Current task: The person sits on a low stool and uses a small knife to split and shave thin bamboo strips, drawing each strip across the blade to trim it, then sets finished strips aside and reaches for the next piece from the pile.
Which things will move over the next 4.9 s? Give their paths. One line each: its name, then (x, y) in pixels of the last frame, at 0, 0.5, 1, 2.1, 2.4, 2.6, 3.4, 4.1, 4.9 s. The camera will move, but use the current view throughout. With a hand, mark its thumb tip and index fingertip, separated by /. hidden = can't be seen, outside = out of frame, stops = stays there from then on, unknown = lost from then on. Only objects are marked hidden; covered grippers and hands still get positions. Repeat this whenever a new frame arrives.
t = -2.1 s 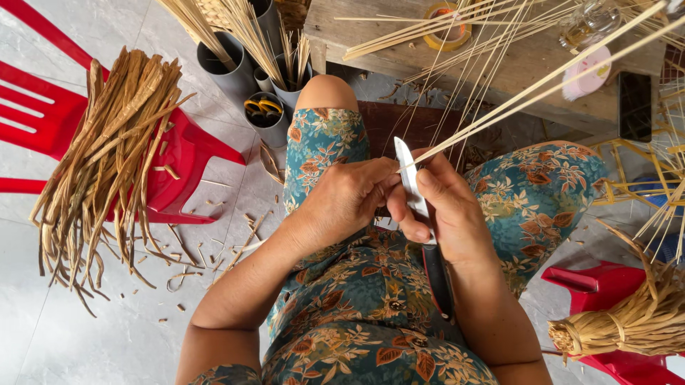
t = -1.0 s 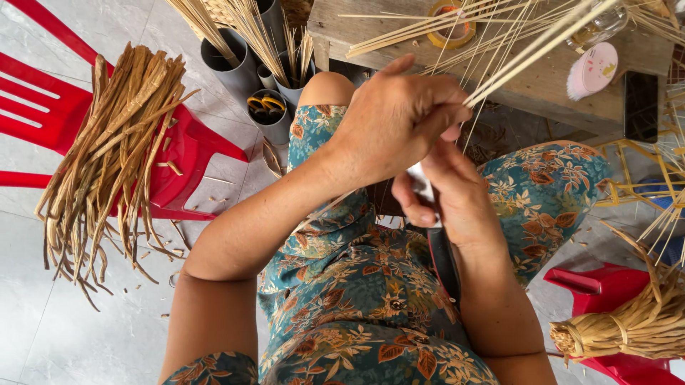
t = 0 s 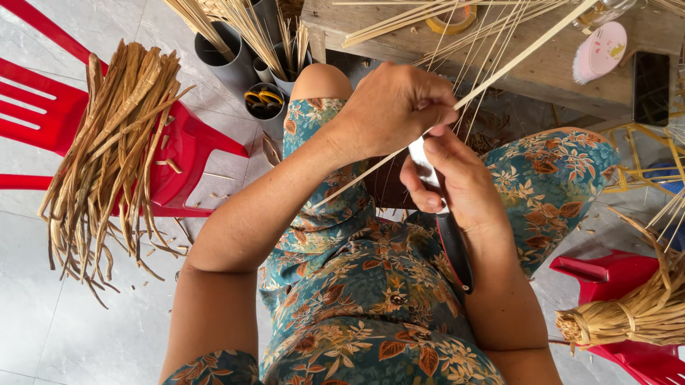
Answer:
small black-handled knife: (442, 212) (427, 213) (425, 210) (448, 179) (460, 175) (451, 183) (423, 201) (412, 183) (509, 77)
thin bamboo strip: (460, 104) (456, 94) (456, 80) (460, 92) (498, 96) (476, 88) (400, 3) (360, 22) (439, 15)
thin bamboo strip: hidden hidden hidden (441, 93) (444, 87) (442, 73) hidden hidden hidden
left hand: (448, 114)/(448, 114) (457, 102)/(450, 107) (458, 79)/(457, 84) (441, 104)/(447, 90) (440, 105)/(443, 85) (458, 104)/(458, 94) outside outside (429, 33)/(446, 6)
right hand: (428, 139)/(412, 139) (410, 153)/(399, 154) (405, 156)/(398, 160) (450, 140)/(444, 142) (467, 139)/(464, 138) (450, 148)/(444, 148) (407, 163)/(405, 166) (395, 165)/(390, 170) (556, 43)/outside

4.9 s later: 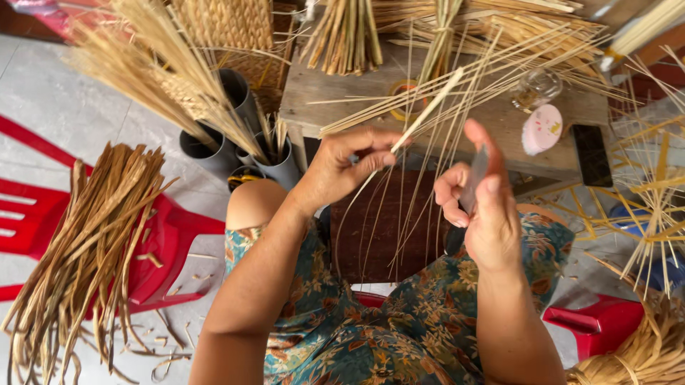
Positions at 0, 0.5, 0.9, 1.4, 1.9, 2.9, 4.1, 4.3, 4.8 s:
thin bamboo strip: (398, 147) (441, 154) (445, 150) (447, 153) (444, 155) (447, 155) (449, 157) (445, 155) (444, 150)
left hand: (392, 159)/(403, 140) (431, 167)/(442, 146) (440, 161)/(450, 140) (442, 162)/(455, 140) (440, 163)/(453, 143) (442, 163)/(456, 144) (443, 164)/(456, 147) (441, 160)/(451, 146) (440, 156)/(443, 144)
right hand: (499, 184)/(471, 131) (474, 169)/(458, 134) (498, 169)/(474, 140) (494, 173)/(473, 144) (491, 174)/(470, 145) (494, 174)/(470, 146) (489, 172)/(469, 148) (481, 170)/(462, 147) (470, 166)/(455, 145)

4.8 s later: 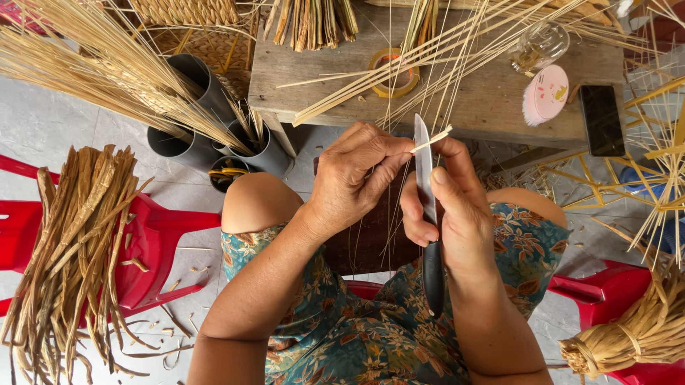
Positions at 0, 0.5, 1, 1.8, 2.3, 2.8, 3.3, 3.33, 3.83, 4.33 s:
small black-handled knife: (429, 217) (430, 221) (407, 213) (387, 226) (414, 207) (396, 215) (410, 211) (408, 211) (390, 219) (387, 219)
thin bamboo strip: (413, 150) (418, 137) (388, 138) (362, 141) (389, 137) (374, 127) (394, 130) (393, 127) (369, 108) (362, 108)
left hand: (409, 157)/(410, 143) (436, 134)/(432, 122) (409, 75)/(414, 60) (384, 56)/(386, 60) (397, 131)/(393, 127) (392, 80)/(384, 81) (396, 120)/(392, 122) (398, 112)/(394, 117) (374, 72)/(369, 74) (370, 70)/(369, 74)
right hand: (443, 169)/(427, 142) (431, 164)/(411, 146) (395, 163)/(382, 158) (367, 180)/(356, 178) (401, 153)/(391, 152) (376, 172)/(367, 170) (387, 165)/(379, 164) (384, 168)/(376, 166) (366, 180)/(359, 179) (364, 180)/(357, 178)

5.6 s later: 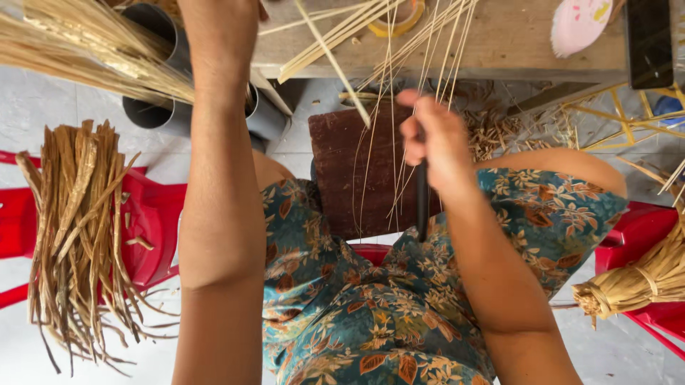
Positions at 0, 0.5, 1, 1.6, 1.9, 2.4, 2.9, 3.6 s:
small black-handled knife: (422, 166) (578, 87) (595, 87) (573, 88) (568, 90) (574, 88) (514, 121) (417, 173)
thin bamboo strip: (321, 43) (437, 100) (443, 95) (443, 95) (443, 95) (443, 95) hidden hidden
thin bamboo strip: hidden (395, 75) (395, 79) (383, 94) (371, 86) (413, 81) (425, 70) (292, 58)
left hand: outside (439, 98)/(429, 101) (419, 92)/(387, 81) (388, 92)/(388, 98) (380, 75)/(379, 71) (417, 70)/(416, 70) (428, 41)/(433, 34) outside
right hand: (425, 104)/(406, 102) (640, 8)/(580, 9) (649, 25)/(591, 25) (620, 24)/(564, 28) (613, 25)/(559, 27) (624, 26)/(569, 27) (507, 68)/(483, 61) (370, 153)/(374, 164)

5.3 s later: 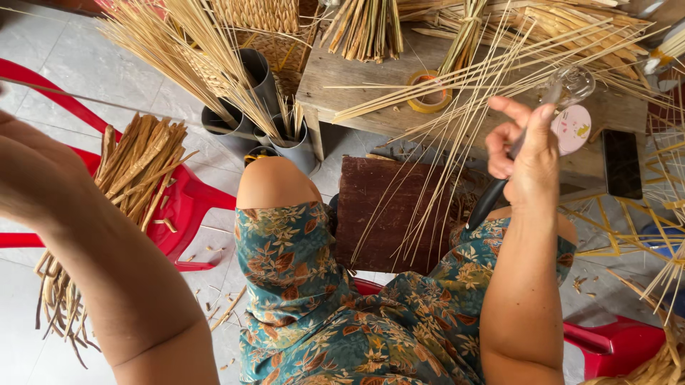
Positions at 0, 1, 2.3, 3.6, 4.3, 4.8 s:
small black-handled knife: (515, 152) (464, 193) (451, 207) (443, 205) (448, 195) (431, 202)
thin bamboo strip: (118, 106) (374, 140) (385, 149) (374, 146) (400, 149) (391, 145)
left hand: outside/(11, 87) (438, 155)/(452, 138) (424, 164)/(435, 149) (421, 161)/(428, 145) (414, 157)/(423, 140) (417, 148)/(415, 115)
right hand: (552, 107)/(495, 106) (478, 178)/(462, 138) (468, 189)/(447, 151) (458, 178)/(439, 149) (456, 165)/(444, 136) (430, 161)/(417, 139)

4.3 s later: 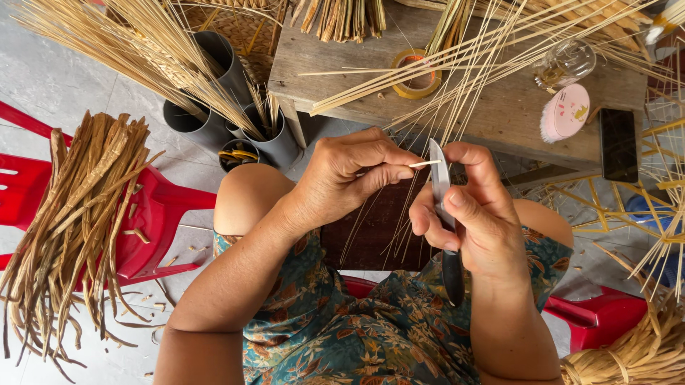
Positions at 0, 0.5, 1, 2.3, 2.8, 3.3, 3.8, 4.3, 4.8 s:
small black-handled knife: (447, 222) (428, 228) (401, 237) (401, 208) (393, 215) (388, 229) (448, 206) (531, 193) (504, 198)
thin bamboo strip: (391, 169) (380, 166) (402, 162) (391, 120) (385, 113) (345, 106) (337, 115) (422, 144) (433, 117)
left hand: (407, 176)/(417, 157) (411, 174)/(409, 137) (457, 132)/(440, 122) (387, 125)/(388, 107) (397, 101)/(388, 101) (308, 25)/(309, 31) (328, 63)/(327, 65) (423, 147)/(420, 138) (432, 104)/(436, 101)
right hand: (457, 190)/(442, 152) (426, 183)/(410, 153) (365, 183)/(352, 174) (381, 158)/(373, 145) (370, 167)/(363, 162) (358, 191)/(351, 180) (421, 177)/(423, 147) (549, 153)/(531, 134) (550, 160)/(506, 133)

